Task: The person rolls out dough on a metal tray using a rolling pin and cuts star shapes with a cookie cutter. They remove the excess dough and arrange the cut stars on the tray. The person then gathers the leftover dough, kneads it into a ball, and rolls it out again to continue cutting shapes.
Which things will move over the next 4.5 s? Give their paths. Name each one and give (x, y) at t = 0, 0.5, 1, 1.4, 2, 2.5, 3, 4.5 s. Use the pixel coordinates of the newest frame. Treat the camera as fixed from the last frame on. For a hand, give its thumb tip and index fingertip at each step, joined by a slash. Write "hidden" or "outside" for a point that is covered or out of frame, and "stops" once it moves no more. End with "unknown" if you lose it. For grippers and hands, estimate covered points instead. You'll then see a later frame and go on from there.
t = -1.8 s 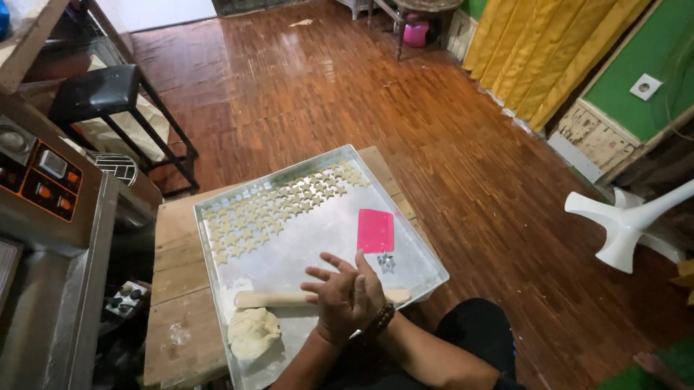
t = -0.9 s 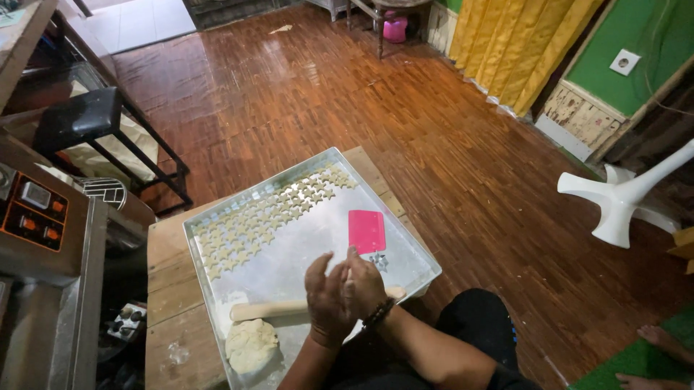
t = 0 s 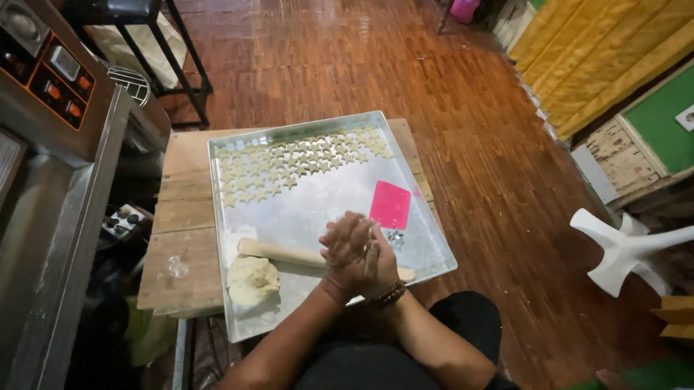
small piece of dough: hidden hidden hidden hidden hidden (373, 272) hidden (370, 239)
left hand: (375, 243)/(371, 223) (362, 230)/(355, 211) (371, 248)/(359, 250) (384, 212)/(315, 223) (348, 241)/(340, 217) (383, 264)/(376, 250) (366, 252)/(354, 266) (375, 239)/(368, 230)
right hand: (368, 224)/(335, 222) (356, 243)/(356, 228) (381, 221)/(346, 218) (360, 234)/(322, 231) (355, 231)/(343, 254) (371, 224)/(325, 226) (374, 226)/(324, 233) (368, 199)/(325, 199)

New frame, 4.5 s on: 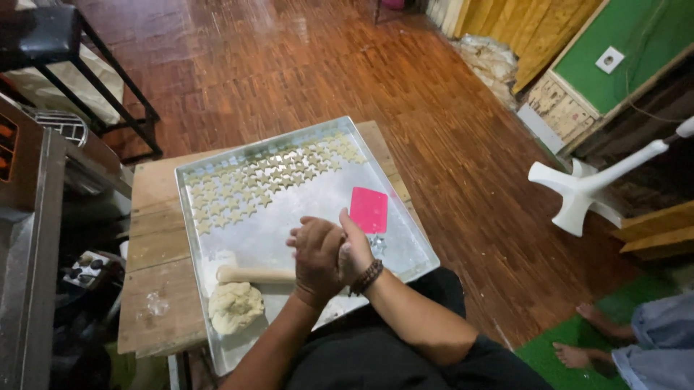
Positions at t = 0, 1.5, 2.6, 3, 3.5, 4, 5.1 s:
left hand: (351, 248)/(345, 239) (354, 247)/(347, 221) (333, 227)/(320, 205) (331, 221)/(318, 200) (334, 238)/(326, 238) (337, 233)/(341, 239) (342, 236)/(334, 244)
right hand: (339, 209)/(295, 215) (343, 210)/(333, 231) (315, 203)/(303, 221) (332, 215)/(326, 243) (346, 212)/(312, 213) (342, 214)/(307, 214) (337, 210)/(297, 215)

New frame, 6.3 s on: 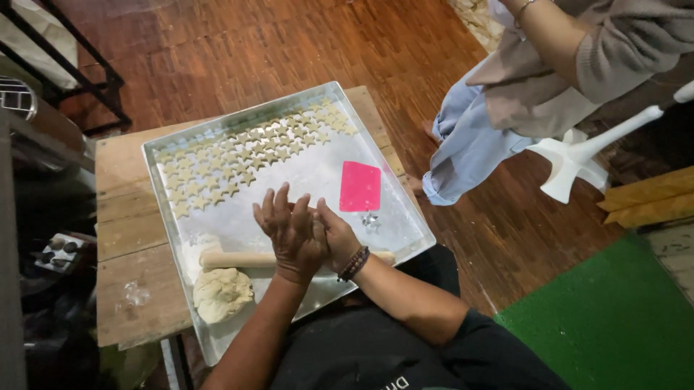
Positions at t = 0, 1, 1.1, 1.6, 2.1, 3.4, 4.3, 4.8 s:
left hand: (314, 215)/(308, 196) (339, 230)/(328, 210) (332, 226)/(326, 220) (315, 221)/(308, 246) (329, 226)/(332, 222) (336, 220)/(324, 224) (311, 203)/(294, 180) (345, 231)/(339, 216)
right hand: (320, 197)/(285, 205) (324, 182)/(300, 210) (327, 193)/(299, 216) (342, 158)/(323, 153) (326, 193)/(283, 201) (344, 192)/(304, 197) (320, 201)/(305, 225) (338, 192)/(316, 207)

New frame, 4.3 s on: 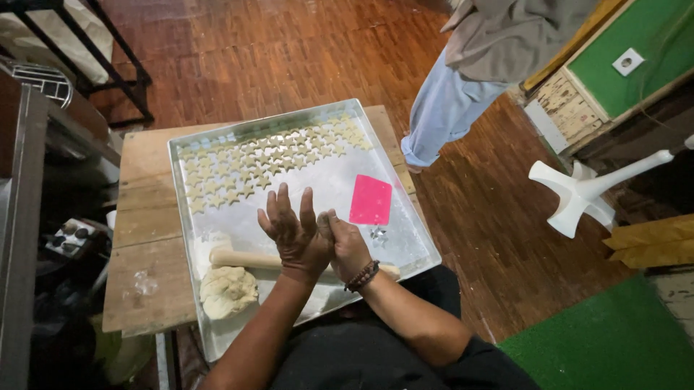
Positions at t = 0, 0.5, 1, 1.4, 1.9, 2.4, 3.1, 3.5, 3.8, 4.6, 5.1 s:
wooden rolling pin: (304, 264) (304, 264) (304, 264) (304, 264) (301, 265) (301, 236) (301, 217) stops
left hand: (323, 213)/(310, 190) (354, 243)/(350, 228) (329, 220)/(319, 246) (324, 219)/(329, 211) (324, 226)/(327, 215) (301, 216)/(292, 227) (295, 203)/(295, 187) (300, 202)/(295, 184) (301, 212)/(294, 195) (302, 196)/(292, 177) (303, 203)/(293, 184)
right hand: (332, 212)/(315, 234) (349, 205)/(326, 218) (340, 218)/(338, 218) (371, 225)/(365, 208) (339, 254)/(341, 246) (343, 251)/(344, 233) (341, 198)/(348, 185) (337, 199)/(345, 188) (338, 207)/(344, 197) (336, 192)/(344, 180) (335, 199)/(343, 184)

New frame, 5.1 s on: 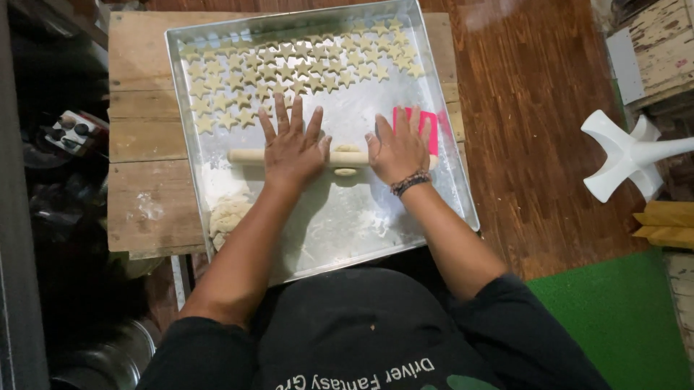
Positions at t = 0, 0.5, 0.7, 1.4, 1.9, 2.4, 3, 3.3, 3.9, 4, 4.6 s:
wooden rolling pin: (333, 159) (333, 177) (333, 168) (331, 139) (331, 144) (333, 163) (333, 180) (335, 188) (334, 160) (333, 152) (331, 143)
left hand: (331, 136)/(320, 109) (333, 172)/(325, 139) (330, 149)/(320, 122) (326, 100)/(312, 69) (330, 113)/(318, 80) (334, 147)/(319, 118) (334, 179)/(321, 147) (334, 192)/(322, 159) (335, 131)/(317, 105) (332, 118)/(315, 95) (326, 110)/(311, 78)
right hand: (368, 135)/(380, 117) (369, 165)/(380, 143) (368, 145)/(380, 126) (373, 94)/(380, 85) (369, 106)/(376, 98) (367, 140)/(377, 123) (370, 171)/(380, 146) (371, 183)/(381, 152) (364, 125)/(385, 102) (362, 111)/(385, 91) (368, 94)/(375, 91)

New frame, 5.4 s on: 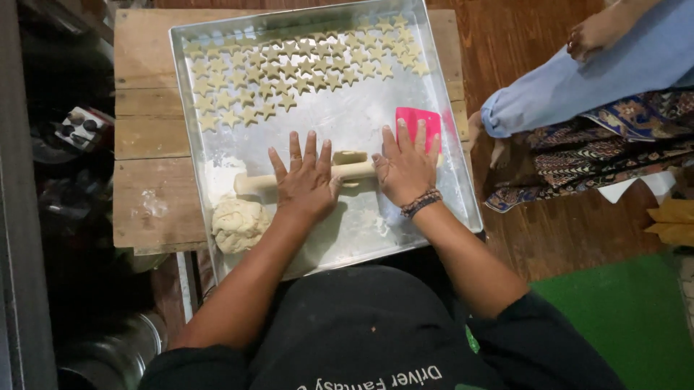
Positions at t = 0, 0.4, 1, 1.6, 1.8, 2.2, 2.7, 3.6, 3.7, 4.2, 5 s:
wooden rolling pin: (338, 173) (339, 185) (337, 160) (332, 137) (333, 138) (336, 155) (336, 171) (335, 170) (336, 165) (334, 145) (333, 148)
left hand: (345, 174)/(327, 143) (350, 204)/(332, 165) (338, 140)/(327, 113) (327, 98)/(313, 69) (329, 103)/(315, 75) (339, 141)/(320, 113) (344, 183)/(326, 146) (341, 174)/(326, 142) (343, 161)/(325, 130) (339, 114)/(321, 88) (340, 128)/(322, 100)
right hand: (375, 154)/(386, 129) (381, 187)/(390, 154) (370, 129)/(388, 109) (372, 80)/(378, 82) (371, 85)/(379, 78) (370, 127)/(382, 108) (373, 169)/(390, 137) (372, 166)/(390, 135) (372, 153)/(390, 124) (366, 102)/(386, 83) (368, 117)/(380, 95)

